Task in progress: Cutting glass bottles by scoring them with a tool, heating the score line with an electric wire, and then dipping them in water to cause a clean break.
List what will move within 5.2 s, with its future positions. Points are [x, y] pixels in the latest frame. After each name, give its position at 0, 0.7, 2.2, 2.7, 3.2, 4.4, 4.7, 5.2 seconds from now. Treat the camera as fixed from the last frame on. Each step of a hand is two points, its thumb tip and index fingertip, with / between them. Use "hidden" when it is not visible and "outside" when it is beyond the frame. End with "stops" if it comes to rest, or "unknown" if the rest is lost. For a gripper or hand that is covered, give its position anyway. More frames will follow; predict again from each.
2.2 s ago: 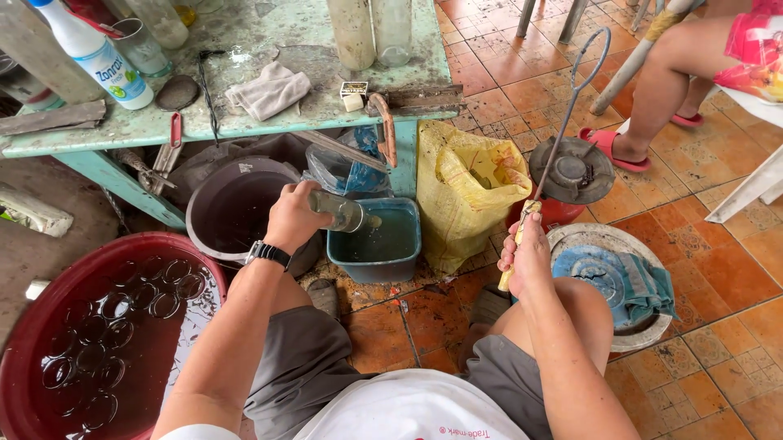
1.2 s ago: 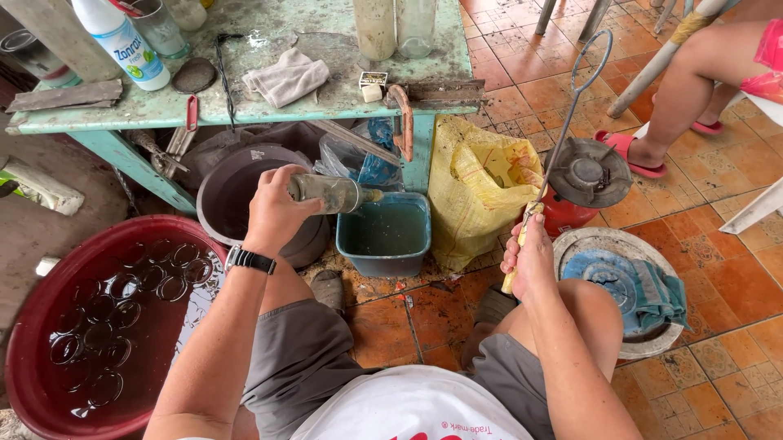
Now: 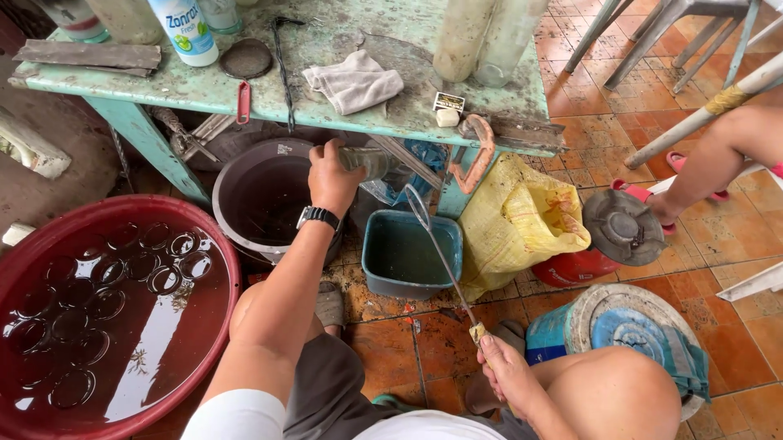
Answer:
clear cut glass bottle: [362, 163] [337, 159] [350, 147] [346, 145] [330, 149] [313, 214] stops
metal ring rod with wrapped handle: [453, 281] [402, 237] [405, 195] [404, 193] [394, 222] [695, 303] [654, 290] [633, 287]
left hand: [363, 167]/[342, 143] [333, 155]/[311, 142] [343, 142]/[318, 130] [341, 138]/[313, 126] [325, 146]/[297, 138] [297, 216]/[274, 203] stops
right hand: [484, 336]/[482, 362] [417, 277]/[411, 301] [412, 202]/[396, 219] [410, 200]/[395, 218] [408, 255]/[400, 279] [690, 374]/[686, 397] [648, 341]/[644, 355] [631, 328]/[628, 339]

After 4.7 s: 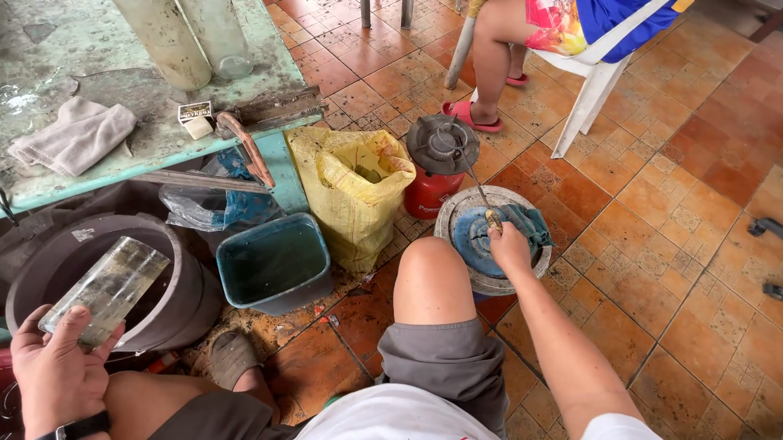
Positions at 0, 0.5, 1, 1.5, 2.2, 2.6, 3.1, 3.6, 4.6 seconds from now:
clear cut glass bottle: [106, 291] [112, 290] [113, 290] [114, 292] [114, 292] [114, 292] [105, 288] outside hidden
left hand: [81, 307]/[45, 307] [89, 307]/[54, 307] [91, 307]/[57, 305] [90, 309]/[53, 307] [91, 308]/[56, 308] [89, 309]/[55, 306] [81, 307]/[49, 307] outside outside
right hand: [492, 228]/[495, 240] [481, 224]/[486, 233] [476, 226]/[485, 234] [475, 228]/[489, 223] [475, 228]/[486, 223] [472, 230]/[487, 223] [454, 200]/[457, 188] [389, 276]/[377, 266] [378, 279]/[378, 271]

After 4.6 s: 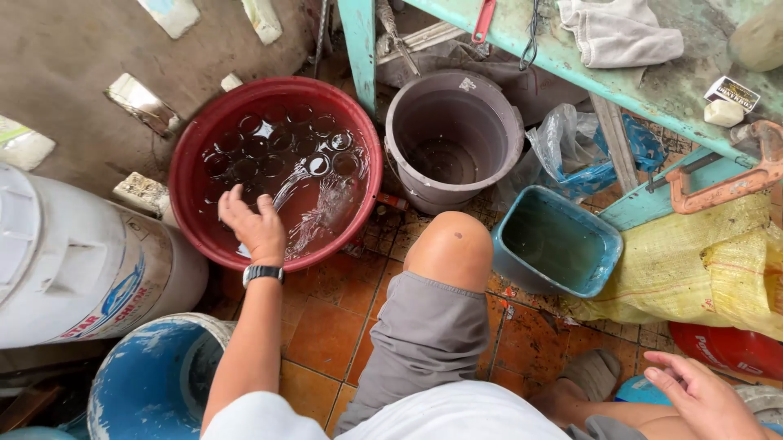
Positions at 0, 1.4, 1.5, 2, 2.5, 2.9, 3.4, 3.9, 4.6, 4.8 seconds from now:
black twisted wire hook: hidden outside outside [584, 1] [277, 228] [268, 227] [326, 209] [337, 203] [324, 204] [317, 206]
left hand: [261, 198]/[239, 186] [538, 15]/[511, 25] [538, 25]/[510, 42] [483, 44]/[462, 57] [266, 241]/[264, 244] [253, 265]/[263, 264] [311, 239]/[318, 236] [314, 231]/[319, 214] [302, 230]/[305, 226] [287, 234]/[292, 230]
right hand: [647, 370]/[644, 357] [593, 359]/[600, 361] [591, 357]/[595, 357] [580, 353]/[580, 335] [584, 347]/[581, 338] [583, 350]/[585, 341] [582, 352]/[584, 344] [577, 349]/[579, 341] [574, 348]/[576, 338] [572, 345]/[574, 336]

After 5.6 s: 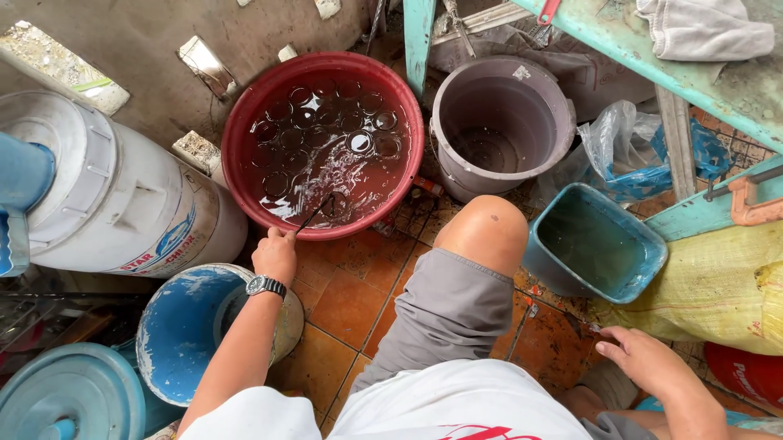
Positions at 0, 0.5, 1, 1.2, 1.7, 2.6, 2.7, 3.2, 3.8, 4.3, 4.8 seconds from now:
black twisted wire hook: [313, 215] [311, 215] [319, 191] [324, 173] [326, 146] [264, 68] [253, 90] [421, 70] outside outside outside
left hand: [284, 249]/[290, 241] [289, 243]/[296, 240] [303, 215]/[309, 213] [310, 198]/[315, 195] [321, 169]/[325, 168] [243, 140]/[247, 116] [251, 165]/[246, 143] [382, 138]/[382, 116] outside outside outside
right hand: [599, 342]/[601, 334] [596, 342]/[599, 334] [598, 341]/[601, 337] [600, 342]/[602, 336] [601, 343]/[604, 336] [604, 341]/[607, 326] [605, 343]/[606, 330] [648, 351]/[636, 329] [639, 328]/[647, 325] [637, 323]/[650, 326] [627, 320]/[643, 328]

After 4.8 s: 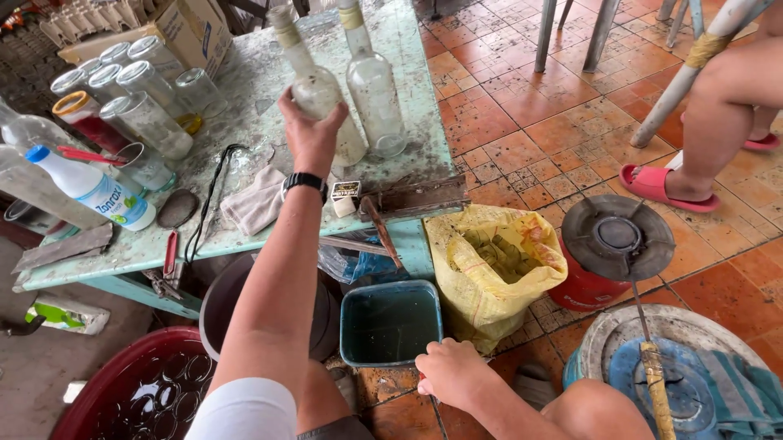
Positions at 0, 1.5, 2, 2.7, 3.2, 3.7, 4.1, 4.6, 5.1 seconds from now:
dirty long-necked glass bottle: [321, 101] [473, 172] [460, 172] [460, 172] hidden hidden hidden hidden hidden
left hand: [347, 106]/[299, 87] [469, 204]/[474, 134] [278, 271]/[293, 273] [232, 265]/[257, 281] [241, 263]/[251, 273] [243, 265]/[262, 263] [226, 265]/[253, 279] [254, 254]/[276, 266] [260, 252]/[282, 259]
right hand: [422, 386]/[437, 379] [429, 395]/[441, 384] [422, 386]/[429, 378] [416, 319]/[436, 327] [421, 367]/[429, 358] [437, 364]/[449, 348] [433, 365]/[445, 349] [438, 370]/[448, 351] [446, 373]/[452, 353]

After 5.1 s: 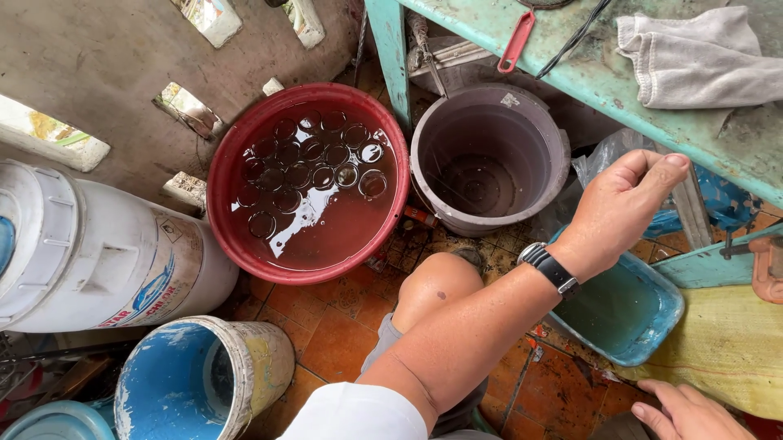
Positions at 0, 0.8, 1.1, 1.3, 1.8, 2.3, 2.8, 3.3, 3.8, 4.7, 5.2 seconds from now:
left hand: [680, 161]/[677, 187] [624, 145]/[626, 177] [602, 135]/[594, 175] [605, 136]/[602, 174] [650, 152]/[635, 187] [700, 172]/[716, 184] [684, 166]/[701, 179] [631, 143]/[657, 156] [623, 142]/[653, 149] [674, 157]/[697, 168] [678, 159]/[698, 171]
right hand: [628, 399]/[638, 381] [607, 373]/[620, 369] [603, 371]/[616, 369] [602, 371]/[614, 367] [610, 380]/[621, 368] [626, 408]/[634, 392] [619, 402]/[627, 386] [597, 377]/[607, 370] [594, 374]/[604, 371] [614, 399]/[624, 385] [616, 401]/[624, 387]

